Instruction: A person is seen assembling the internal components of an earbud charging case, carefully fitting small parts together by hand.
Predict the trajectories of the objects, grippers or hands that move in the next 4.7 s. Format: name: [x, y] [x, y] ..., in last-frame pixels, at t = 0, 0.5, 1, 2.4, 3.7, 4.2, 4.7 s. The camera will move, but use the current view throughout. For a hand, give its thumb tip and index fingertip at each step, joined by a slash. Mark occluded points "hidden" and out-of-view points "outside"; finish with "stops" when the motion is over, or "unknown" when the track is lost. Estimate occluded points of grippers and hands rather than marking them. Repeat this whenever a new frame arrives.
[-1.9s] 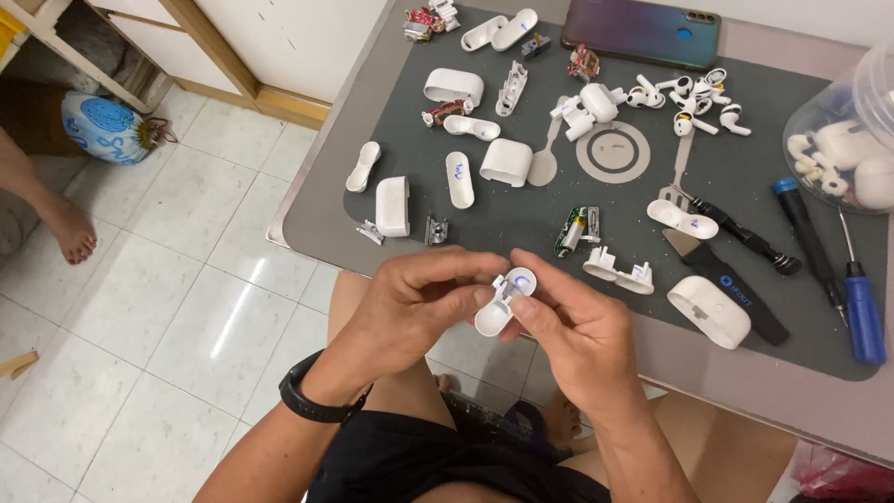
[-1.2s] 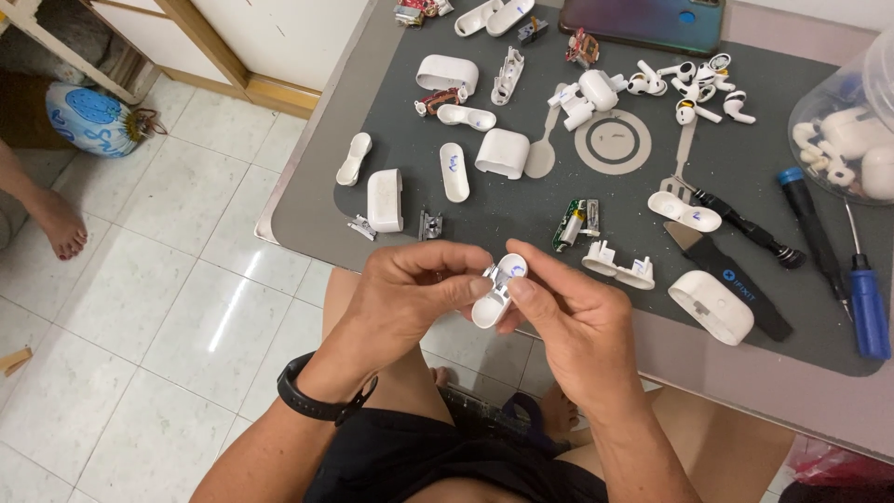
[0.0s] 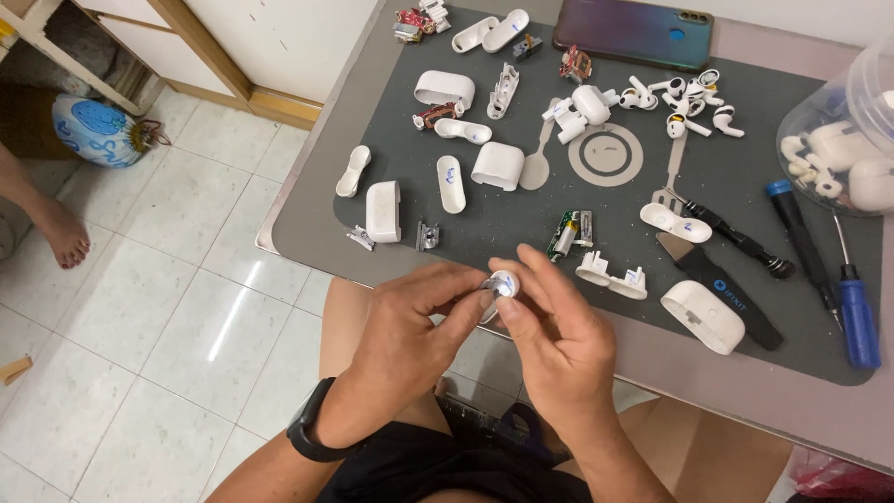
white case lid marked with a blue 3: [497, 293] [499, 292] [493, 304] [518, 287] [515, 289] [523, 284] [505, 282]
small metal hinge: [490, 286] [492, 286] [488, 293] [507, 278] [508, 278] [509, 275] [501, 274]
left hand: [489, 295]/[502, 283] [497, 292]/[510, 283] [494, 300]/[488, 309] [491, 290]/[500, 293] [492, 286]/[500, 299] [495, 284]/[489, 316] [493, 280]/[485, 305]
right hand: [503, 306]/[520, 252] [503, 306]/[504, 269] [501, 305]/[499, 274] [525, 305]/[526, 248] [528, 310]/[526, 251] [533, 299]/[529, 246] [513, 296]/[523, 250]

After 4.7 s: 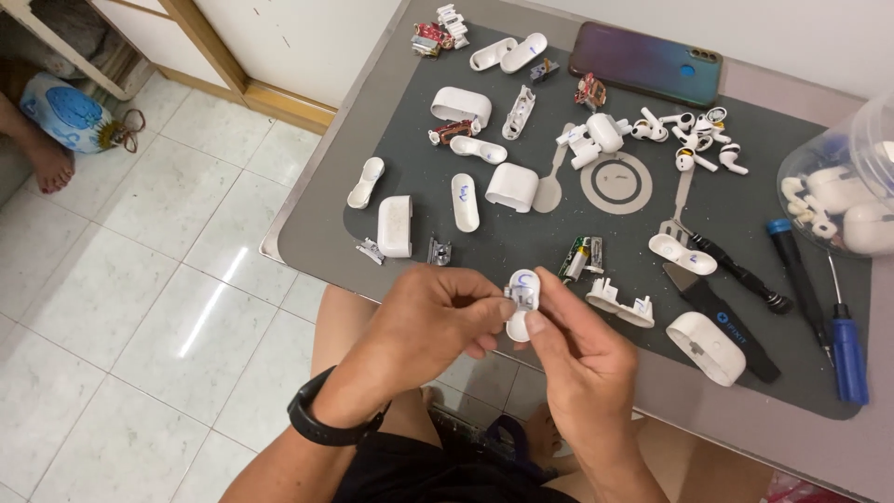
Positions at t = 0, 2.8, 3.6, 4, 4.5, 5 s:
white case lid marked with a blue 3: [522, 305] hidden [586, 315] [585, 319] [593, 323] [577, 314]
small metal hinge: [520, 296] [504, 267] stops
small metal hinge: [439, 251] [460, 274] [482, 277] [575, 332] [596, 327] [582, 315]
left hand: [514, 304]/[504, 328] [453, 283]/[454, 309] [474, 286]/[452, 308] [563, 340]/[574, 332] [590, 328]/[577, 326] [572, 323]/[572, 313]

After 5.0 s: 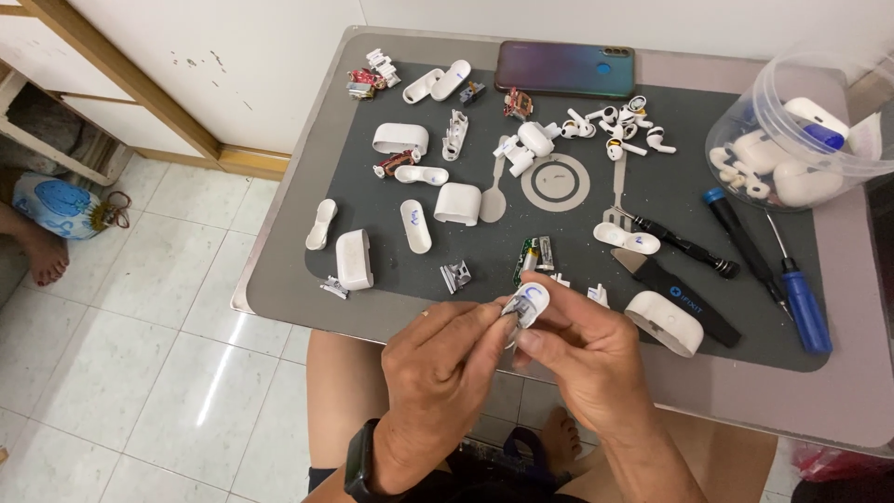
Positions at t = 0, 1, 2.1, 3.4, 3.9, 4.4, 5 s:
white case lid marked with a blue 3: [525, 309] [528, 309] [527, 315] [522, 306] [540, 310] [539, 319] [537, 323]
small metal hinge: [514, 307] [521, 311] [517, 318] [507, 311] [548, 316] [540, 331] [532, 336]
left hand: [506, 316]/[505, 307] [510, 316]/[508, 319] [506, 325]/[497, 334] [501, 321]/[501, 303] [527, 333]/[518, 298] [538, 356]/[526, 314] [529, 346]/[509, 333]
right hand: [524, 337]/[526, 279] [526, 338]/[527, 281] [524, 344]/[529, 288] [521, 313]/[520, 282] [551, 302]/[539, 271] [550, 317]/[547, 285] [542, 327]/[534, 287]

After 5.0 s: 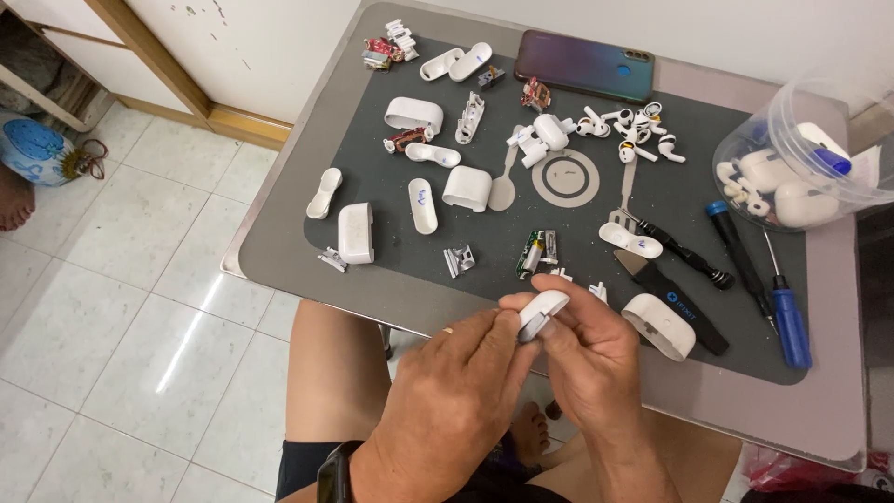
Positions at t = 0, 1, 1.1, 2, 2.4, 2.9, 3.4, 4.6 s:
white case lid marked with a blue 3: [541, 313] [547, 308] [547, 315] [535, 300] [514, 309] [509, 308] [508, 315] [520, 289]
small metal hinge: [535, 326] [536, 317] [538, 325] [521, 303] [508, 308] [501, 307] [503, 312] [517, 293]
left hand: [534, 334]/[515, 320] [524, 319]/[513, 315] [530, 327]/[516, 314] [501, 315]/[509, 301] [488, 313]/[473, 343] [493, 318]/[493, 309] [495, 317]/[497, 324] [516, 292]/[509, 277]
right hand: [543, 318]/[538, 278] [538, 319]/[531, 298] [542, 321]/[535, 301] [530, 314]/[534, 275] [507, 330]/[524, 284] [503, 332]/[521, 283] [507, 335]/[519, 287] [534, 304]/[525, 270]

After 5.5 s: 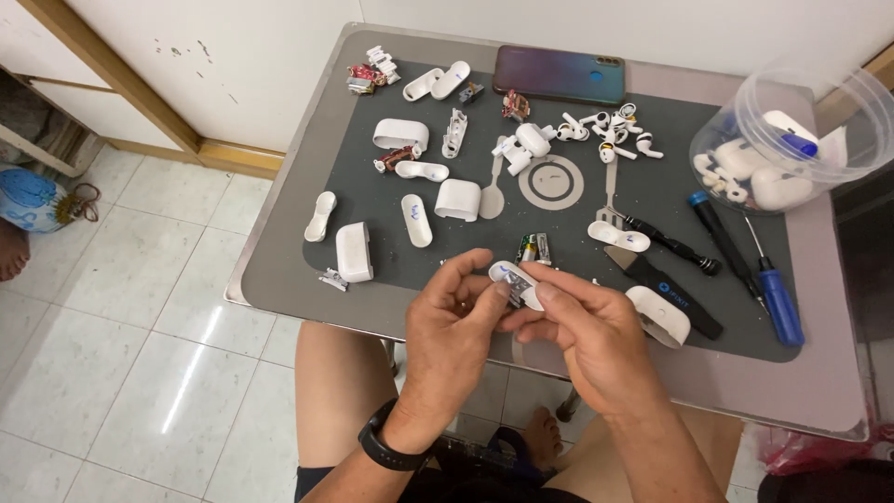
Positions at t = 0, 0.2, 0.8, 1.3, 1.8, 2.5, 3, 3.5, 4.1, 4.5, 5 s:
white case lid marked with a blue 3: [515, 284] [515, 283] [527, 285] [528, 279] [523, 288] [567, 287] [568, 327] [526, 314] [533, 314] [527, 309] [517, 304]
small metal hinge: [514, 289] [518, 294] [526, 294] [524, 295] [524, 292] [575, 288] [570, 322] [526, 320] [533, 317] [527, 313] [517, 308]
left hand: [505, 287]/[497, 259] [509, 288]/[501, 257] [522, 316]/[498, 267] [509, 297]/[488, 252] [504, 292]/[496, 250] [548, 341]/[557, 301] [570, 343]/[598, 300] [521, 346]/[530, 283] [534, 337]/[528, 286] [506, 322]/[515, 279] [511, 319]/[509, 276]
right hand: [541, 290]/[521, 267] [541, 297]/[522, 263] [535, 303]/[531, 268] [546, 305]/[540, 263] [533, 309]/[528, 270] [583, 299]/[561, 259] [574, 308]/[529, 274] [540, 320]/[530, 294] [545, 318]/[533, 294] [542, 313]/[524, 289] [528, 322]/[513, 285]

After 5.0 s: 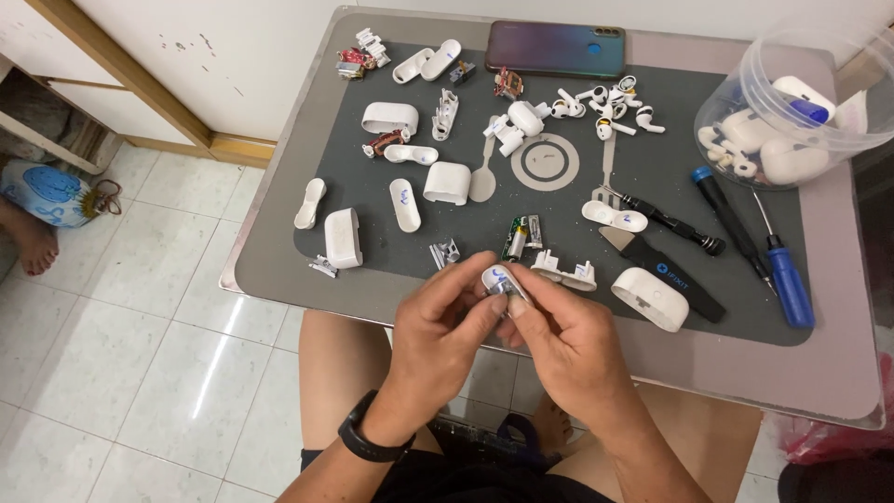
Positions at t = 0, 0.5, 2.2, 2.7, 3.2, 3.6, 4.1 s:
white case lid marked with a blue 3: [504, 286] [510, 291] [536, 276] [545, 279] [520, 286] stops
small metal hinge: [504, 291] [510, 298] [533, 287] [546, 286] [521, 292] stops
right hand: [515, 304]/[501, 267] [526, 302]/[503, 285] [548, 287]/[538, 259] [558, 295]/[559, 270] [546, 301]/[537, 267] [558, 292]/[533, 262] [534, 304]/[525, 274]

